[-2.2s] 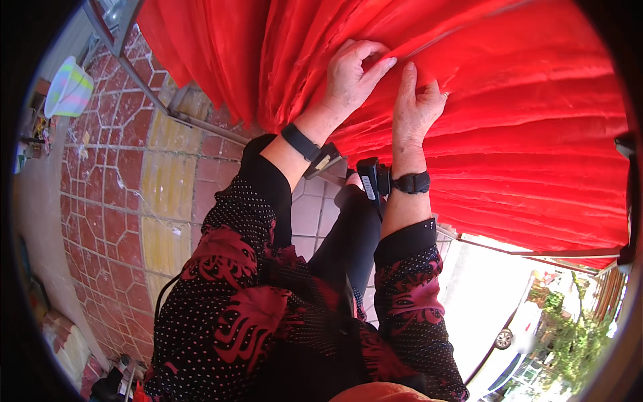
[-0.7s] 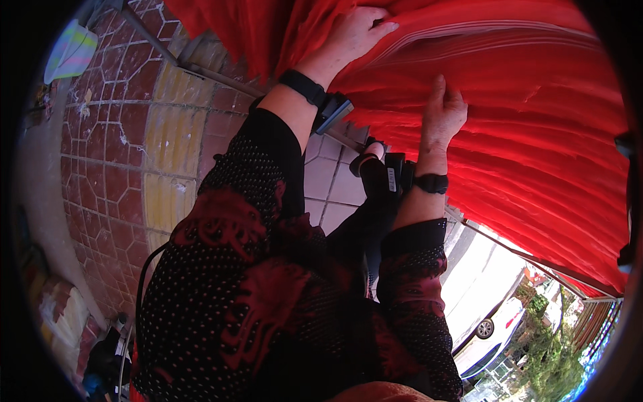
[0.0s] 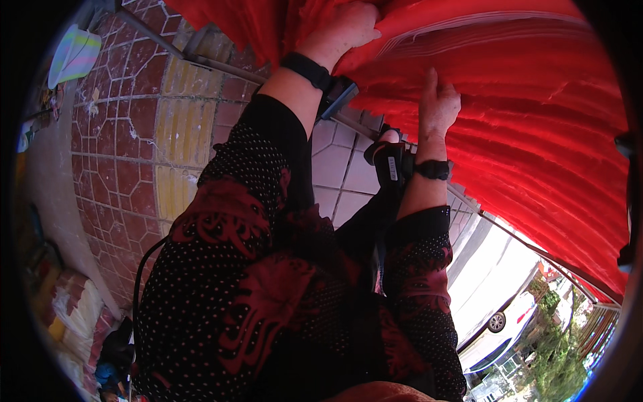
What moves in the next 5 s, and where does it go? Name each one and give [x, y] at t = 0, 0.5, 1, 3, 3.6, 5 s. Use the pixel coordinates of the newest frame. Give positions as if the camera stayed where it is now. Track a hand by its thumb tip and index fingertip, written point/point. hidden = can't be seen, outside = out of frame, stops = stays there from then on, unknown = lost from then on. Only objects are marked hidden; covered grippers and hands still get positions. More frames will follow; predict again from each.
red pleated fabric: [437, 45] [425, 48] [418, 50] [477, 1] [543, 12] hidden
left hand: [375, 32]/[367, 23] [347, 21]/[345, 22] [334, 16]/[331, 19] [401, 41]/[369, 33] outside unknown
right hand: [429, 70]/[432, 80] [431, 81]/[430, 87] [432, 86]/[433, 91] [426, 71]/[434, 73] [581, 33]/[575, 36] unknown

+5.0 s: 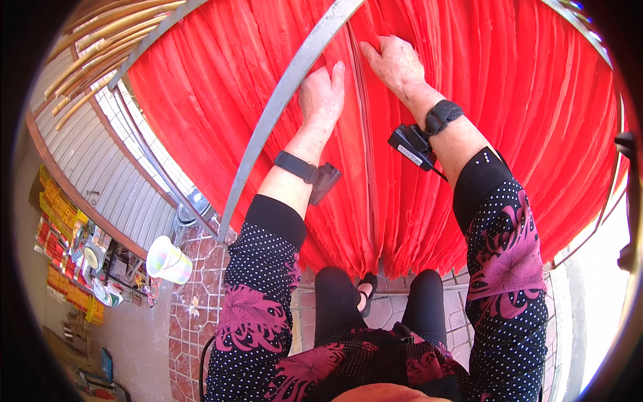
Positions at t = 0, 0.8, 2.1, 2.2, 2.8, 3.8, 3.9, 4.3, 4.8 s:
red pleated fabric: [367, 126] [365, 148] [385, 188] [385, 190] [399, 189] [395, 203] [395, 203] [394, 206] [392, 210]
left hand: [341, 66]/[332, 70] [328, 99]/[316, 107] [369, 219]/[368, 223] [371, 219]/[371, 222] [379, 218]/[379, 217] [362, 223]/[357, 227] [359, 224]/[354, 226] [348, 221]/[344, 223] [338, 222]/[334, 224]
right hand: [365, 46]/[374, 50] [387, 59]/[393, 56] [405, 204]/[411, 203] [405, 205]/[412, 205] [407, 214]/[417, 214] [418, 224]/[424, 226] [420, 223]/[426, 225] [426, 222]/[431, 224] [431, 220]/[435, 221]

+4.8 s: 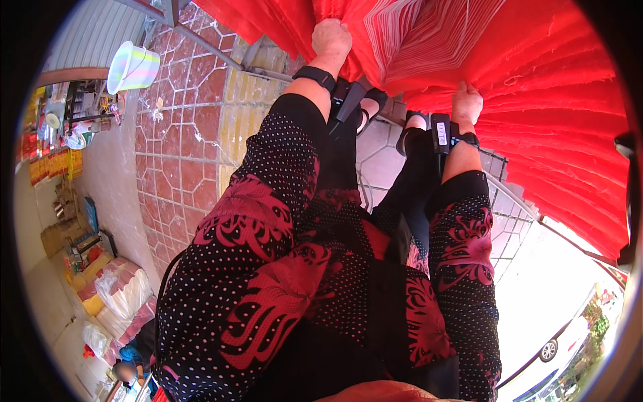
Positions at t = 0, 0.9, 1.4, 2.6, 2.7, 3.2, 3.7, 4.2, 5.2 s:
red pleated fabric: [422, 42] [421, 34] [425, 30] [436, 6] [436, 6] [436, 8] [440, 13] stops
left hand: [346, 25]/[340, 25] [331, 25]/[325, 26] [344, 32]/[337, 33] [368, 50]/[362, 55] [368, 50]/[363, 54] [369, 53]/[365, 57] [373, 37]/[365, 45] [397, 40]/[390, 26] [415, 45]/[410, 42]
right hand: [460, 81]/[462, 84] [473, 91]/[470, 94] [465, 89]/[465, 90] [452, 79]/[451, 82] [452, 79]/[451, 82] [451, 79]/[450, 81] [451, 79]/[450, 81] [449, 78]/[449, 79] [441, 67]/[448, 69]

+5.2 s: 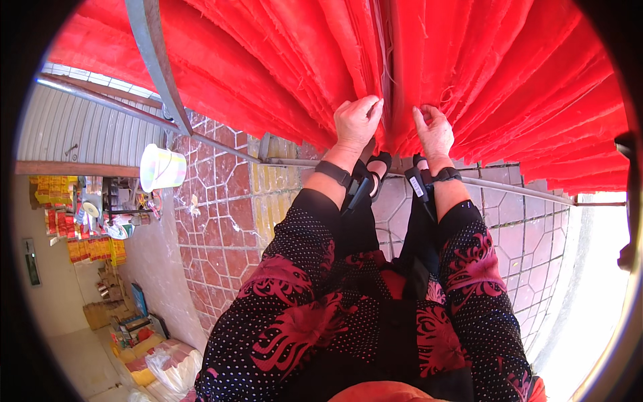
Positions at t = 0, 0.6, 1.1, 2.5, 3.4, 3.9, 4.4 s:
red pleated fabric: [390, 62] [400, 47] [380, 48] outside outside outside outside
left hand: [381, 102]/[376, 102] [387, 107]/[387, 106] [365, 89]/[358, 85] [338, 91]/[341, 96] [359, 56]/[353, 59] [313, 50]/[323, 59] [312, 21]/[314, 34]
right hand: [416, 110]/[424, 108] [389, 89]/[394, 81] [398, 95]/[399, 91] [439, 96]/[440, 98] [385, 57]/[395, 50] [420, 31]/[425, 33] [385, 11]/outside

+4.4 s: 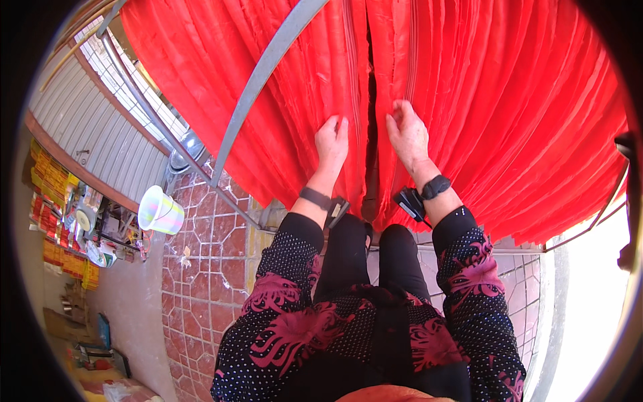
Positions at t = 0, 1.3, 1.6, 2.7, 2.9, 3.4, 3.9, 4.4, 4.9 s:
red pleated fabric: [367, 100] [359, 101] [359, 97] [365, 157] [367, 159] [378, 164] [381, 170] stops
left hand: [344, 117]/[342, 125] [315, 85]/[314, 91] [299, 89]/[300, 96] [351, 160]/[349, 160] [360, 173]/[356, 172] [358, 178]/[350, 183] [344, 176]/[340, 185] [335, 179]/[330, 189] [325, 181]/[323, 187]
right hand: [388, 116]/[395, 107] [402, 64]/[409, 68] [412, 65]/[418, 72] [375, 133]/[385, 138] [369, 155]/[375, 156] [381, 180]/[388, 183] [395, 185]/[403, 193] [407, 188]/[414, 199] [416, 186]/[420, 195]

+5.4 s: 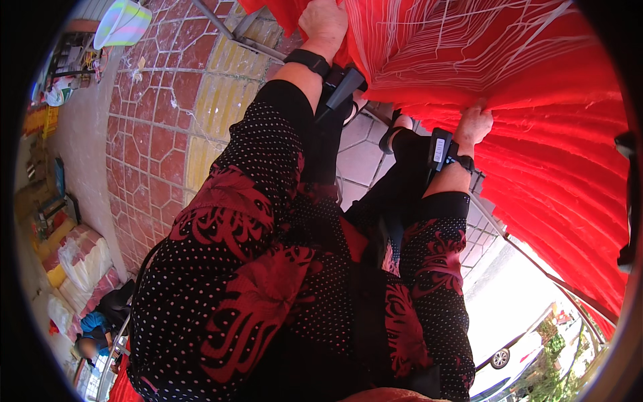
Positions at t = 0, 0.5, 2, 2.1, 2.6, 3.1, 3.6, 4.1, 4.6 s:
red pleated fabric: [442, 48] [437, 49] [461, 21] [467, 20] outside outside outside outside outside
left hand: outside/[335, 5] outside [391, 43]/[368, 49] [398, 50]/[375, 54] [427, 80]/[420, 70] [457, 87]/[451, 80] unknown
right hand: [484, 98]/[470, 108] [489, 102]/[476, 109] [458, 83]/[450, 92] [448, 82]/[444, 91] [453, 34]/[478, 35] [529, 95]/[523, 104] [517, 87]/[532, 85] [499, 77]/[517, 71] [501, 49]/[518, 45]

